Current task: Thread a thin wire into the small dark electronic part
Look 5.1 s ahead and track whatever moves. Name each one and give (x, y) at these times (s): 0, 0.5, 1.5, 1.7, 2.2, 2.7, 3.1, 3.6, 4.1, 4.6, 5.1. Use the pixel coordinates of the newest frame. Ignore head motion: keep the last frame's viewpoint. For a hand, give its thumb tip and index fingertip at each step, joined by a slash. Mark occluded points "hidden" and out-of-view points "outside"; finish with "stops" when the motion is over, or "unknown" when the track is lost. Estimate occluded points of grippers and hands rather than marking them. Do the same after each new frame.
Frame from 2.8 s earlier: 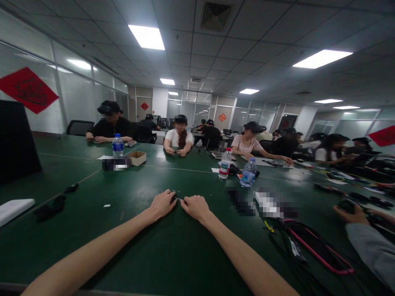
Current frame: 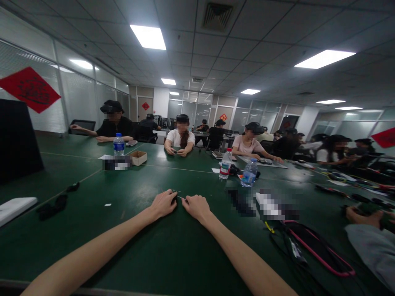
right hand: (182, 199)/(188, 202) (184, 199)/(189, 202) (181, 203)/(187, 206) (181, 203)/(187, 206) (181, 203)/(187, 206) (183, 199)/(182, 195) (185, 200)/(182, 198) stops

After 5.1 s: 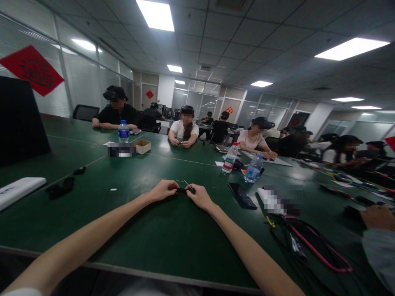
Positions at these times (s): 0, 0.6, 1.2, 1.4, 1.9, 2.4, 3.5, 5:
small black electronic device: (181, 190) (182, 191) (181, 190) (180, 192) (177, 191) (173, 180) (174, 181) (177, 188)
left hand: (175, 191)/(180, 189) (176, 192)/(179, 190) (178, 192)/(180, 188) (179, 197)/(181, 191) (180, 199)/(183, 187) (176, 188)/(175, 174) (175, 184)/(175, 175) (181, 187)/(177, 180)

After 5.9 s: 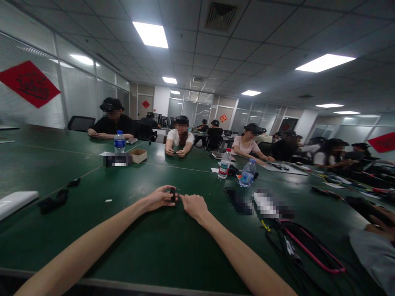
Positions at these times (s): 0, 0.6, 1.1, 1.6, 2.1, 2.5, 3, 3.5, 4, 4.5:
left hand: (174, 195)/(175, 188) (175, 190)/(175, 189) (175, 197)/(177, 189) (176, 195)/(178, 191) (178, 196)/(181, 195) (177, 192)/(179, 192) (176, 189)/(177, 189) (175, 189)/(176, 187) (173, 186)/(171, 183) (173, 186)/(171, 186)
right hand: (181, 196)/(186, 201) (182, 196)/(187, 201) (179, 199)/(185, 198) (180, 203)/(180, 196) (182, 198)/(180, 191) (182, 197)/(182, 193) (184, 195)/(181, 190) (184, 194)/(181, 191) (183, 195)/(183, 195) (182, 196)/(186, 199)

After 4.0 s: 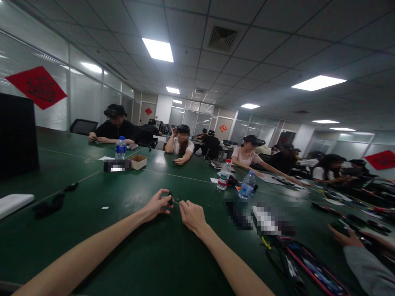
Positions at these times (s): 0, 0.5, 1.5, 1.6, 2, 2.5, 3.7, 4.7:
small screwdriver with dark handle: (178, 203) (179, 205) (178, 206) (177, 207) (176, 208) (176, 208) (184, 203) (197, 201)
left hand: (171, 195)/(170, 193) (171, 196)/(170, 195) (173, 200)/(170, 196) (173, 201)/(169, 197) (173, 202)/(168, 197) (173, 201)/(168, 198) (175, 207)/(169, 200) (168, 207)/(170, 199)
right hand: (181, 206)/(182, 205) (180, 206)/(184, 210) (178, 208)/(183, 212) (178, 208)/(183, 212) (177, 209)/(183, 212) (178, 209)/(183, 213) (183, 204)/(187, 212) (198, 201)/(202, 210)

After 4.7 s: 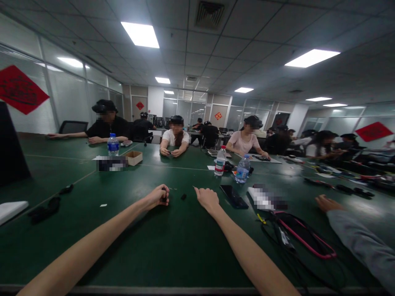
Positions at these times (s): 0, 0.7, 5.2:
small black electronic device: (164, 195) (183, 192) hidden
left hand: (167, 197)/(168, 189) (185, 196)/(183, 194) unknown

